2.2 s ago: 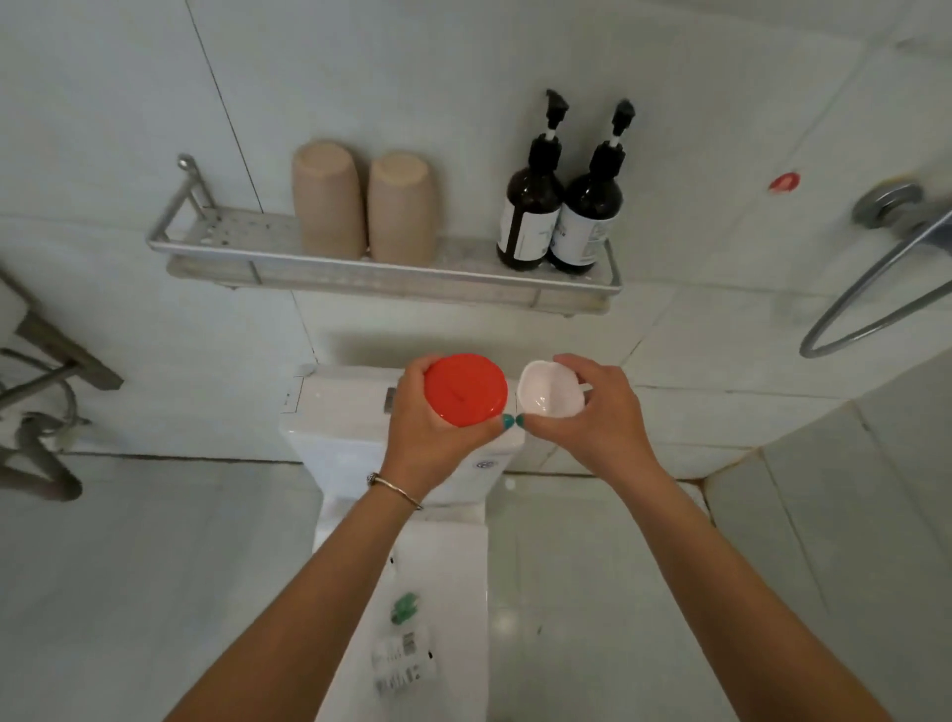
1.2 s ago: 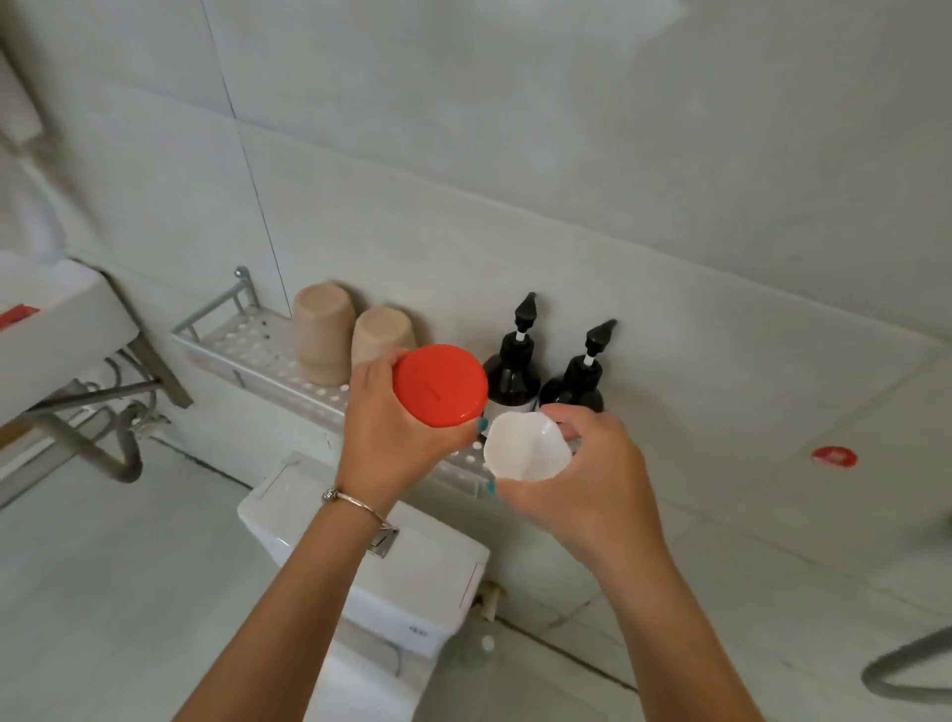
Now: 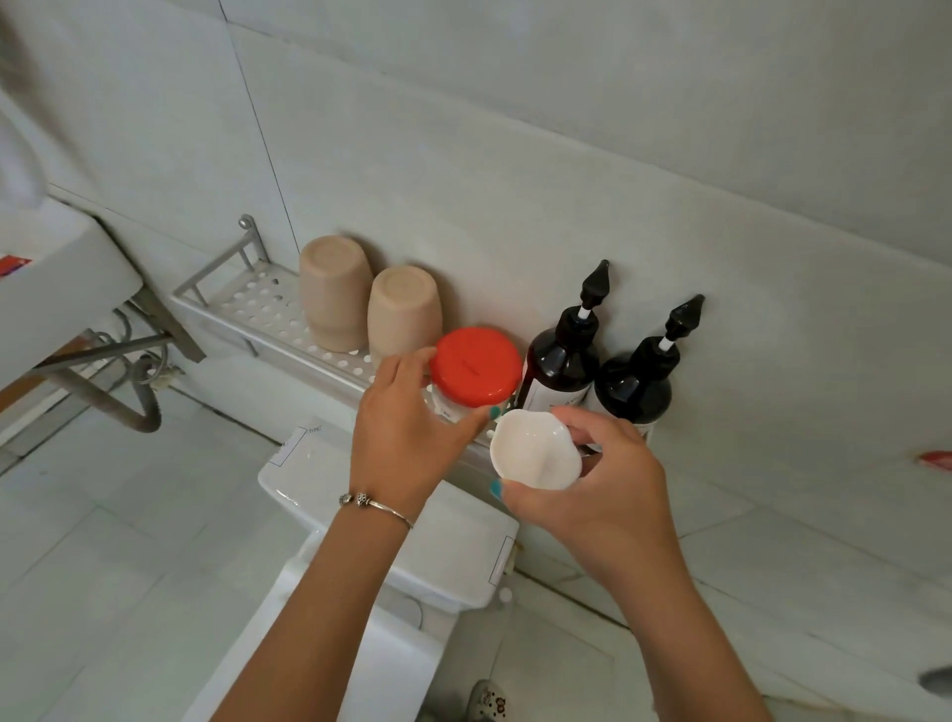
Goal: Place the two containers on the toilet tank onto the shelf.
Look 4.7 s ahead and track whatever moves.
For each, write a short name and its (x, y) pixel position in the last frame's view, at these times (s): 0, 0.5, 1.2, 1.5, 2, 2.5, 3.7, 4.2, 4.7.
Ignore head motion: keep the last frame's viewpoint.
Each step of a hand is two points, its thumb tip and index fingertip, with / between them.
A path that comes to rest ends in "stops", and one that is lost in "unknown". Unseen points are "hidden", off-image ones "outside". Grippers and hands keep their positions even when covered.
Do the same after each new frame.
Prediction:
small white scalloped cup: (534, 451) (528, 427) (508, 396) (492, 367) (495, 355) (480, 333) (480, 333) (480, 333) hidden
left hand: (497, 412)/(437, 346) (489, 397)/(438, 343) (418, 397)/(383, 380) (414, 398)/(371, 396) (415, 399)/(371, 396) (392, 390)/(362, 358) (335, 327)/(279, 278) (333, 554)/(284, 485) outside
right hand: (493, 492)/(544, 409) (483, 456)/(540, 383) (452, 406)/(522, 361) (430, 357)/(517, 341) (446, 366)/(508, 359) (395, 368)/(468, 345) (386, 348)/(454, 304) (378, 556)/(416, 482) outside

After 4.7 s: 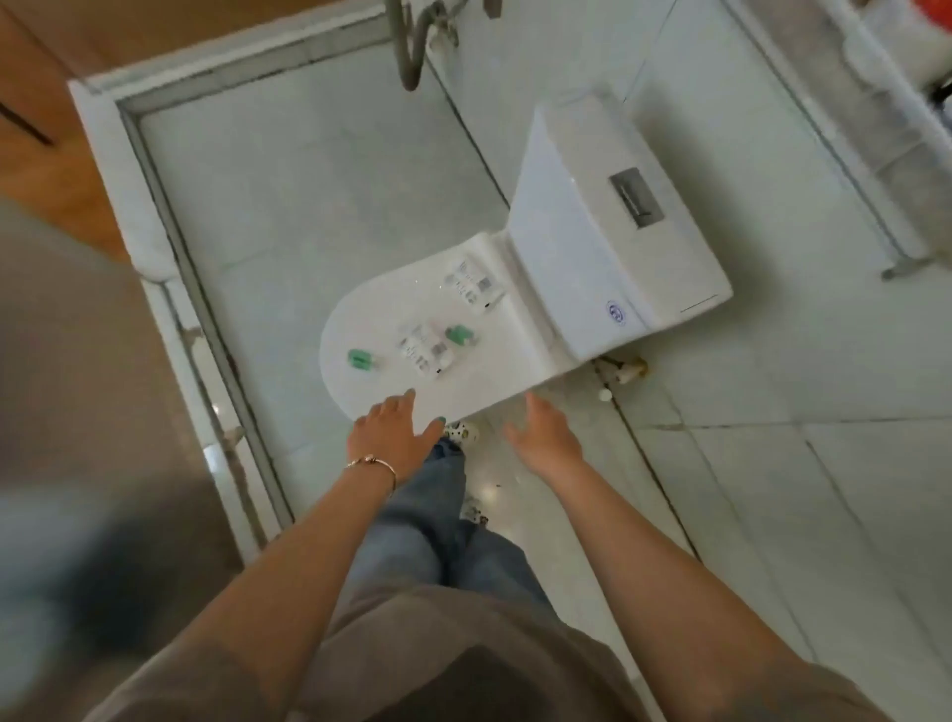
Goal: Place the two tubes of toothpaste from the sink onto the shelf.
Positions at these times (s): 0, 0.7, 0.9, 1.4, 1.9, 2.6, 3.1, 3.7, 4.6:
left hand: (439, 417)/(409, 388) (203, 383)/(188, 392) (108, 251)/(84, 235) outside outside outside outside outside outside
right hand: (505, 418)/(522, 399) (237, 376)/(277, 340) (139, 262)/(187, 231) outside outside outside outside outside outside

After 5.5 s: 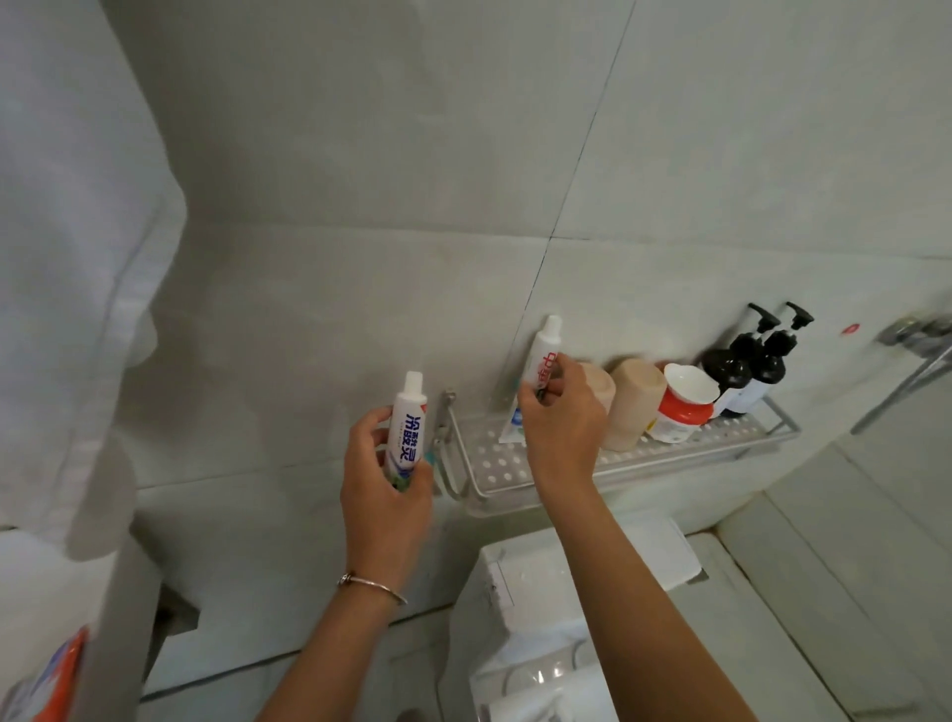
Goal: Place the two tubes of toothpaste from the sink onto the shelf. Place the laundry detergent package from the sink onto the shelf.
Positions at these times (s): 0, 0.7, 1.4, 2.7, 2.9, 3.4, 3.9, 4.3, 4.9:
toothpaste tube with blue lettering: (406, 432) (389, 436) (410, 426) (503, 377) stops
left hand: (427, 462)/(396, 414) (415, 461)/(379, 416) (437, 452)/(399, 405) (500, 393)/(488, 370) (503, 405)/(486, 378) (494, 394)/(485, 381) (493, 426)/(466, 392) (495, 479)/(466, 431) outside/(178, 651)
right hand: (526, 379)/(550, 357) (516, 403)/(553, 366) (547, 483)/(555, 476) (550, 482)/(553, 475) (548, 481)/(553, 474) (553, 477)/(552, 474) (546, 480)/(551, 476) (550, 486)/(553, 475) (300, 704)/(285, 617)

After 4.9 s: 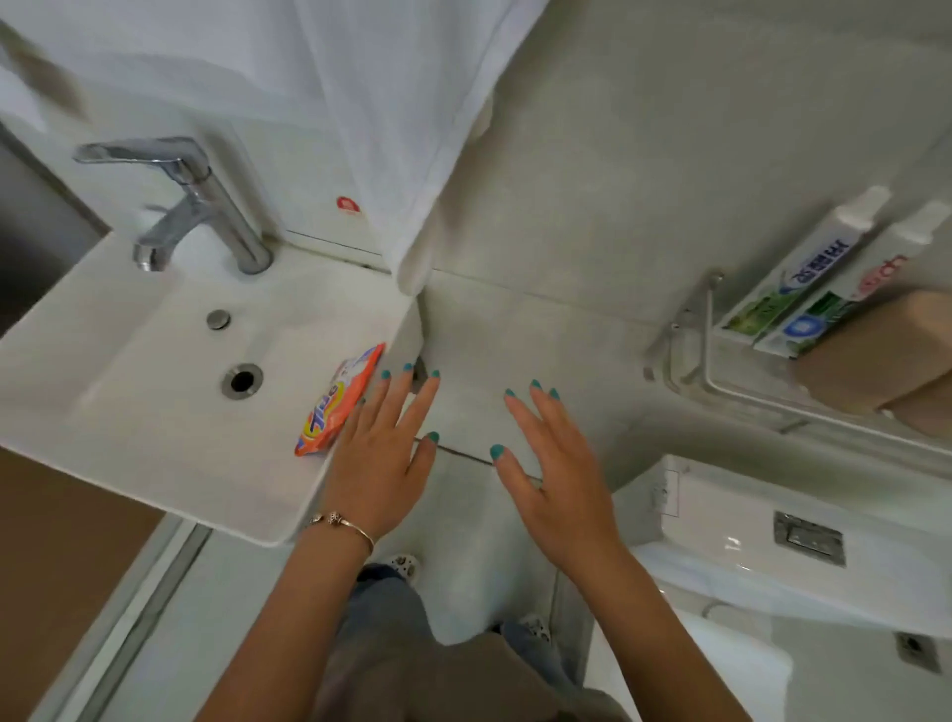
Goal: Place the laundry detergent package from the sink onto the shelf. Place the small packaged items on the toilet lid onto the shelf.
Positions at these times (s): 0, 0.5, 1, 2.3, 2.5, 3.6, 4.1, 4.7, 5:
orange Tide detergent bag: (339, 399) (339, 399) (339, 399) (628, 469) (827, 496) (895, 388) (906, 371) stops
left hand: (434, 435)/(434, 376) (339, 379)/(358, 339) (357, 382)/(359, 362) (524, 393)/(523, 354) (694, 430)/(676, 418) (855, 391)/(905, 377) (765, 444)/(779, 383) (633, 692)/(657, 636) outside/(621, 696)
right hand: (497, 449)/(504, 389) (289, 406)/(341, 374) (328, 431)/(351, 414) (693, 533)/(700, 488) (942, 560)/outside outside outside outside outside

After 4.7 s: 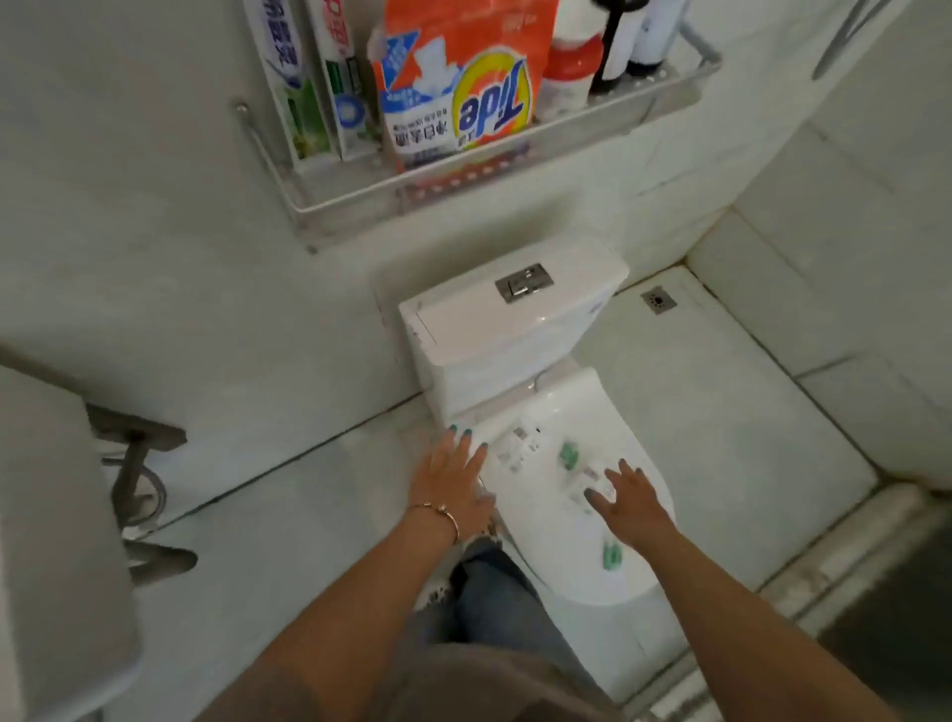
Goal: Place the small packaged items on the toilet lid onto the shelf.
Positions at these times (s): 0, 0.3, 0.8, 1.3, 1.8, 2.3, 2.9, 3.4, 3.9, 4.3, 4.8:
white sachet with barcode: (519, 447) (519, 447) (519, 447) (526, 440) (515, 470) (761, 455) outside outside (848, 51) (786, 30) outside
white sachet with barcode: (589, 487) (589, 487) (589, 487) (587, 484) (595, 510) (890, 546) outside outside outside outside (687, 3)
left hand: (492, 486)/(483, 435) (526, 522)/(510, 494) (533, 492)/(532, 456) (524, 452)/(524, 429) (529, 475)/(524, 450) (789, 479)/(790, 423) outside outside (850, 50)/outside (761, 25)/outside outside
right hand: (587, 490)/(605, 466) (594, 543)/(610, 528) (603, 518)/(621, 496) (584, 481)/(607, 465) (596, 496)/(612, 491) (887, 540)/(933, 528) outside outside outside outside (704, 5)/outside

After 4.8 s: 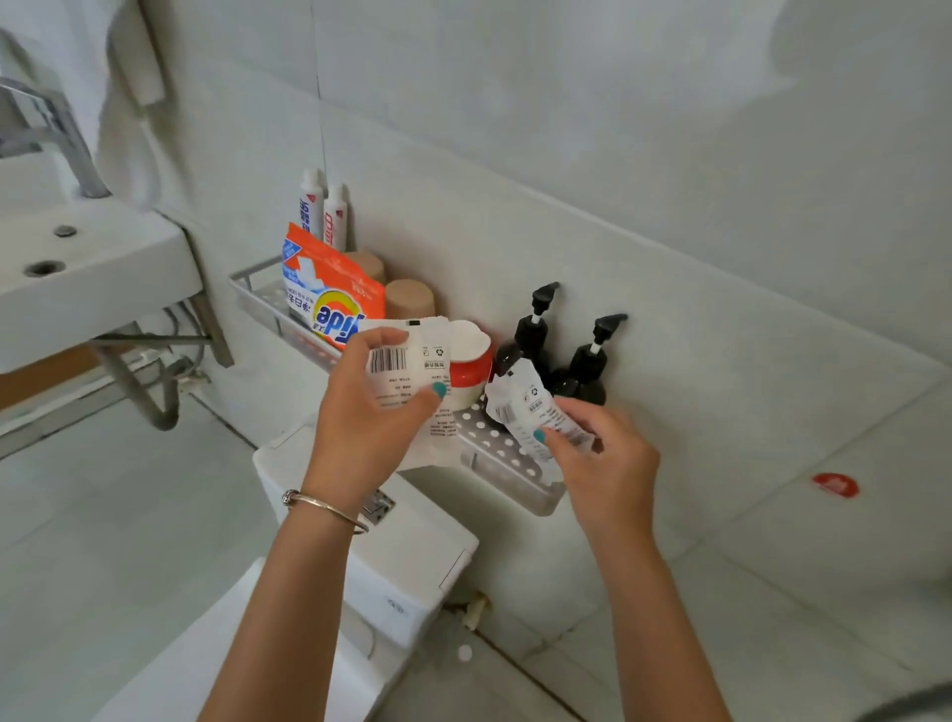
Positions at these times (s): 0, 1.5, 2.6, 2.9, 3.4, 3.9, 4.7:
white sachet with barcode: (411, 387) (490, 439) (515, 437) (517, 435) (517, 435) hidden hidden
left hand: (439, 386)/(405, 336) (506, 466)/(509, 400) (468, 417)/(477, 386) (451, 445)/(448, 398) (409, 620)/(387, 573) outside outside
right hand: (546, 432)/(555, 398) (513, 428)/(547, 383) (564, 477)/(564, 472) (548, 501)/(559, 491) (487, 638)/(501, 617) outside outside/(265, 721)

